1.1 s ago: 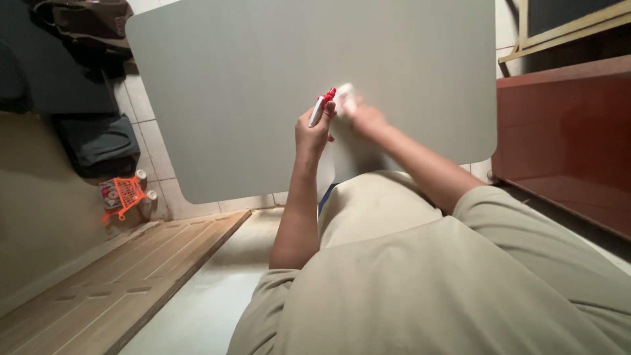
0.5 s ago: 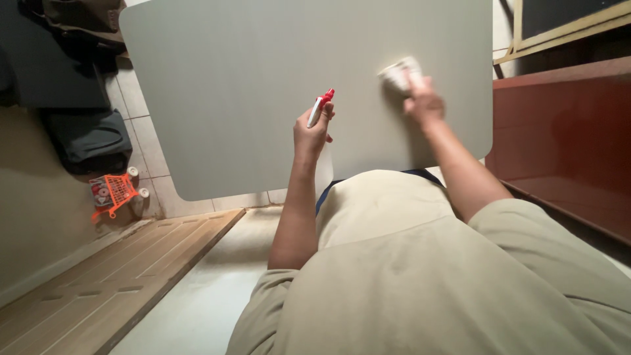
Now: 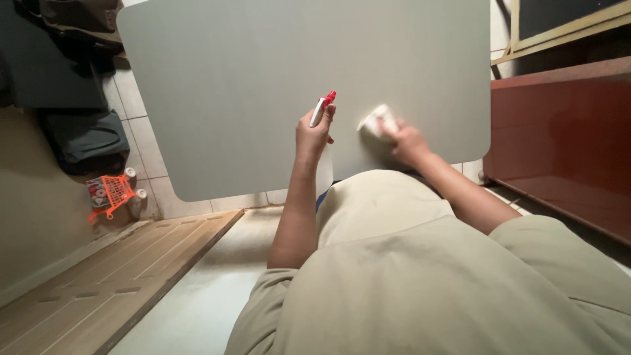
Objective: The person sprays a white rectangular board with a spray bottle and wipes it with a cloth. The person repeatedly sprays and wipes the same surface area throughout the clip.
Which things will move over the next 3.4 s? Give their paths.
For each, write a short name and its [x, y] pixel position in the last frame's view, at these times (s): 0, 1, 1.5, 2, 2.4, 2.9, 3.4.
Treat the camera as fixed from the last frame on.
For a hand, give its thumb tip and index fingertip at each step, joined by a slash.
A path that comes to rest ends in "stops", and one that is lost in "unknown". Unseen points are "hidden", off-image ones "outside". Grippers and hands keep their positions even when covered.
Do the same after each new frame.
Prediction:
white cloth: [379, 122] [401, 77] [379, 130] [376, 82] [368, 131] [410, 75] [418, 116]
left hand: [332, 102]/[333, 118] [351, 111]/[339, 125] [338, 103]/[334, 112] [335, 104]/[333, 115] [333, 104]/[331, 114] [333, 104]/[332, 115] [340, 104]/[334, 117]
right hand: [393, 148]/[378, 126] [399, 99]/[414, 78] [379, 130]/[387, 127] [387, 110]/[374, 78] [369, 132]/[383, 138] [412, 100]/[410, 78] [433, 125]/[418, 114]

